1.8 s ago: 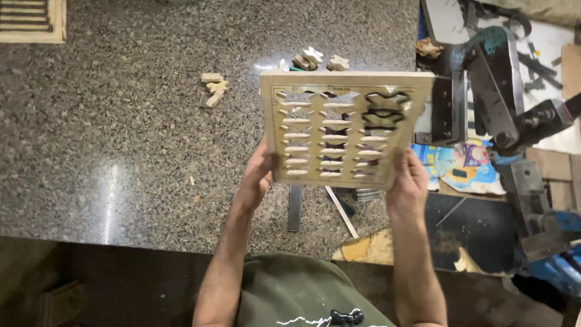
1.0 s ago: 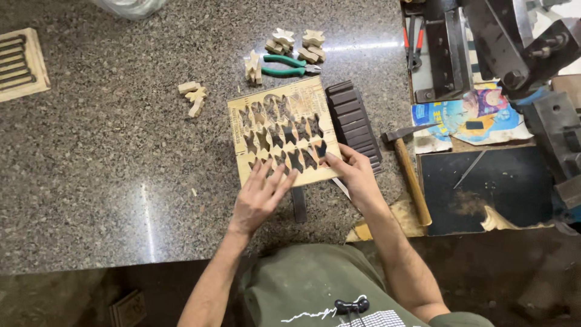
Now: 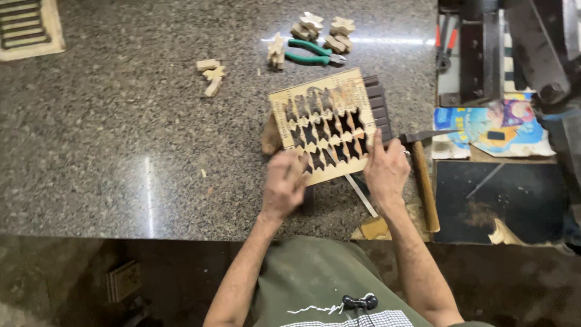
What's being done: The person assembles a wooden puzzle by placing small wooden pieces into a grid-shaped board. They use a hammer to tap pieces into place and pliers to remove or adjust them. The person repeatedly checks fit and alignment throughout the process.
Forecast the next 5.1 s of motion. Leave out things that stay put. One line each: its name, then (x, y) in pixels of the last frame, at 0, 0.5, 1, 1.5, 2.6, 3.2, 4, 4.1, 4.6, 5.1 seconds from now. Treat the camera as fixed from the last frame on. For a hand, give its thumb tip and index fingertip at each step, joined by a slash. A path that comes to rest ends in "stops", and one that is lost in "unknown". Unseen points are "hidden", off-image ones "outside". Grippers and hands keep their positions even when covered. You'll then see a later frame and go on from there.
wooden grid board with cutouts: (324, 128) (321, 127) (322, 128) (322, 128) (317, 127) (315, 130) (313, 127) (310, 127) (278, 135) (278, 135)
wooden-handled hammer: (423, 173) (423, 173) (423, 173) (423, 173) (423, 173) (423, 173) (423, 173) (423, 173) (423, 173) (402, 158)
oblong wooden block: (271, 134) (271, 128) (273, 133) (270, 127) (271, 140) (259, 139) (272, 143) (270, 142) hidden hidden
left hand: (309, 177)/(305, 156) (275, 139)/(261, 115) (283, 144)/(269, 125) (287, 159)/(268, 131) (277, 157)/(263, 143) (262, 157)/(249, 145) (275, 155)/(269, 151) (276, 156)/(271, 150) (264, 152)/(260, 142) (304, 117)/(277, 90)
right hand: (370, 148)/(377, 128) (370, 150)/(376, 128) (368, 148)/(376, 129) (368, 149)/(376, 130) (366, 144)/(375, 126) (365, 146)/(373, 126) (362, 144)/(371, 126) (361, 144)/(369, 125) (363, 153)/(380, 131) (397, 181)/(409, 168)

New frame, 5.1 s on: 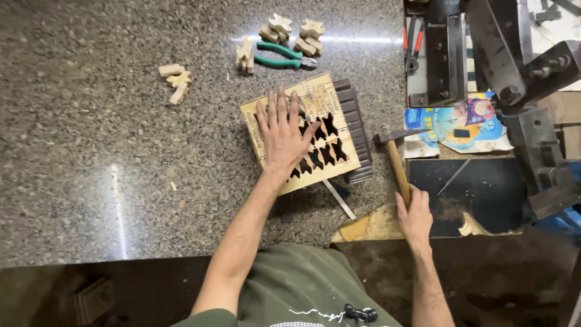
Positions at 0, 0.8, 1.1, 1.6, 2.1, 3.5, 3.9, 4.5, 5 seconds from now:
wooden grid board with cutouts: (300, 134) (300, 134) (300, 134) (300, 134) (300, 134) (300, 134) (300, 134) (318, 128) (189, 156)
wooden-handled hammer: (399, 171) (393, 115) (389, 103) (423, 111) (386, 108) (433, 86) (456, 168) (453, 193) (409, 193)
left hand: (318, 123)/(293, 92) (319, 141)/(282, 109) (320, 140)/(282, 109) (330, 138)/(296, 104) (336, 129)/(301, 97) (334, 135)/(297, 103) (327, 112)/(302, 92) (277, 118)/(281, 102) (218, 177)/(218, 172)
right hand: (398, 194)/(410, 183) (392, 130)/(407, 117) (396, 122)/(407, 108) (408, 117)/(414, 107) (415, 125)/(422, 109) (435, 108)/(459, 100) (463, 192)/(479, 178) (451, 208)/(469, 202) (314, 113)/(321, 101)

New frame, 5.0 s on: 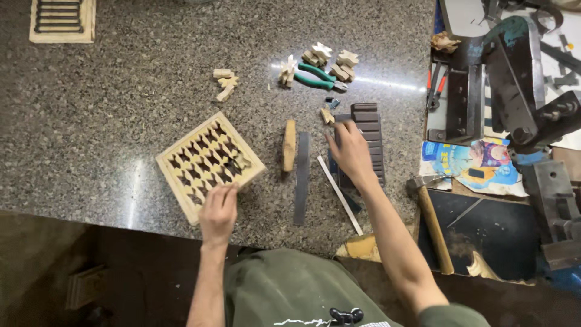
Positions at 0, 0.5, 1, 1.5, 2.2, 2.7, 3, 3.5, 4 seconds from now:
wooden grid board with cutouts: (211, 167) (201, 152) (195, 171) stops
green-handled pliers: (320, 78) (320, 78) (320, 78) (320, 78) (320, 78) (320, 78) (299, 66) (287, 154) (253, 156)
small butterfly-shaped wooden piece: (327, 115) (302, 157) (275, 201) (273, 202) stops
small dark bent metal piece: (331, 103) (308, 144) (279, 197) (274, 199) (267, 202) stops
small dark bent metal piece: hidden hidden (232, 181) (228, 188) (229, 180) (230, 178) (230, 164) hidden hidden
left hand: (235, 188)/(235, 183) (216, 185)/(217, 175) (227, 188)/(224, 178) (226, 184)/(223, 176) (224, 182)/(222, 173) (224, 177)/(219, 170) (223, 173)/(216, 163) (228, 160)/(224, 141) (230, 161)/(228, 142)
right hand: (329, 135)/(336, 125) (334, 117)/(330, 111) (274, 206)/(269, 184) (234, 190)/(239, 184) (241, 191)/(241, 180) (284, 144)/(285, 145) (310, 79)/(307, 61) (299, 133)/(286, 136) (261, 146)/(272, 125)

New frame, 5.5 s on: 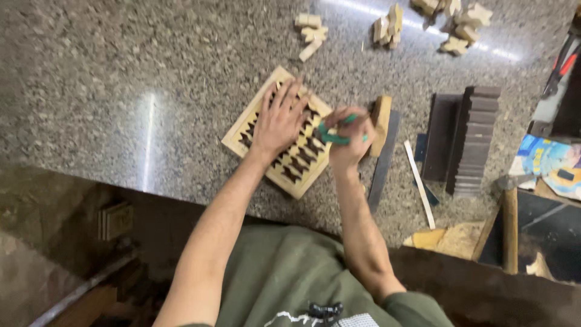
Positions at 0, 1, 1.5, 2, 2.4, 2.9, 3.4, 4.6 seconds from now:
green-handled pliers: (336, 133) (348, 112) (342, 118) (344, 119) (328, 126) (364, 97) (377, 158) (394, 188)
small dark bent metal piece: (339, 170) (339, 170) (339, 170) (339, 170) (339, 170) (339, 170) (339, 170) (351, 177)
left hand: (308, 116)/(309, 92) (310, 111)/(310, 89) (310, 110)/(311, 88) (310, 111)/(311, 89) (311, 109)/(312, 87) (315, 109)/(315, 87) (315, 111)/(314, 93) (315, 165)/(319, 163)
right hand: (358, 125)/(338, 124) (373, 97)/(385, 72) (364, 107)/(365, 85) (370, 103)/(383, 80) (346, 113)/(334, 116) (405, 119)/(390, 112) (411, 139)/(408, 123) (344, 182)/(352, 171)

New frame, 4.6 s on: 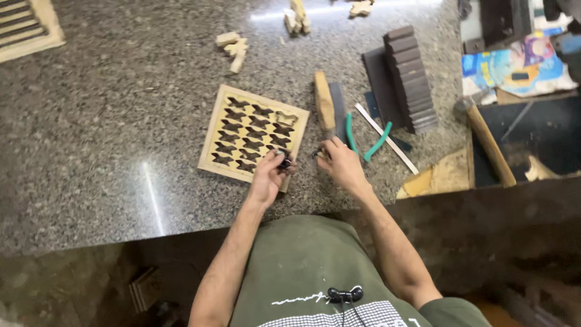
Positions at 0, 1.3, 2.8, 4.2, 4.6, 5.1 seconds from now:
wooden grid board with cutouts: (253, 137) (253, 137) (251, 143) (362, 103) (343, 103) (343, 106)
oblong wooden block: (324, 100) (324, 100) (323, 107) (310, 101) hidden hidden
small butterfly-shaped wooden piece: hidden (169, 97) outside stops
small dark bent metal piece: (318, 153) (160, 83) outside stops
small dark bent metal piece: (284, 161) (141, 74) outside stops
left hand: (281, 154)/(287, 151) (170, 76)/(183, 76) (287, 171)/(275, 148) (316, 110)/(302, 90) (303, 120)/(297, 109) (319, 116)/(305, 97)
right hand: (318, 160)/(322, 146) (277, 134)/(280, 125) (323, 129)/(332, 107) (423, 103)/(417, 100) (406, 102)/(408, 94) (403, 108)/(410, 99)

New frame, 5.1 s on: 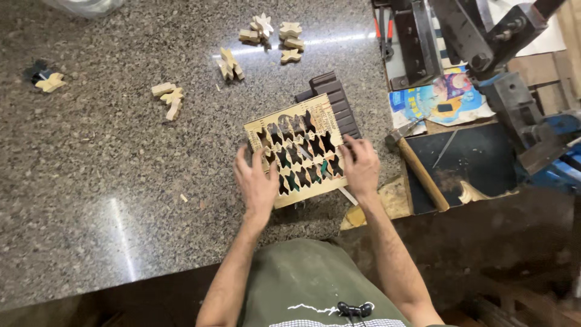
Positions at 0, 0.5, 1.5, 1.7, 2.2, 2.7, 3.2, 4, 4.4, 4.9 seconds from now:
wooden grid board with cutouts: (297, 150) (284, 151) (284, 151) (284, 151) (276, 144) (191, 156) stops
wooden-handled hammer: (418, 168) (397, 133) (382, 42) (396, 77) (384, 106) (379, 95) (389, 80) (372, 69) (363, 56) (377, 40)
left hand: (275, 163)/(260, 149) (266, 143)/(242, 126) (272, 125)/(245, 115) (274, 126)/(248, 114) (280, 126)/(252, 116) (190, 190)/(178, 179) (217, 168)/(208, 157) (265, 118)/(241, 107) stops
right hand: (345, 147)/(349, 138) (392, 147)/(402, 134) (384, 61)/(384, 45) (399, 86)/(401, 66) (387, 115)/(390, 98) (382, 107)/(386, 91) (392, 96)/(398, 95) (365, 91)/(378, 74) (353, 81)/(362, 70) (352, 77)/(366, 69)

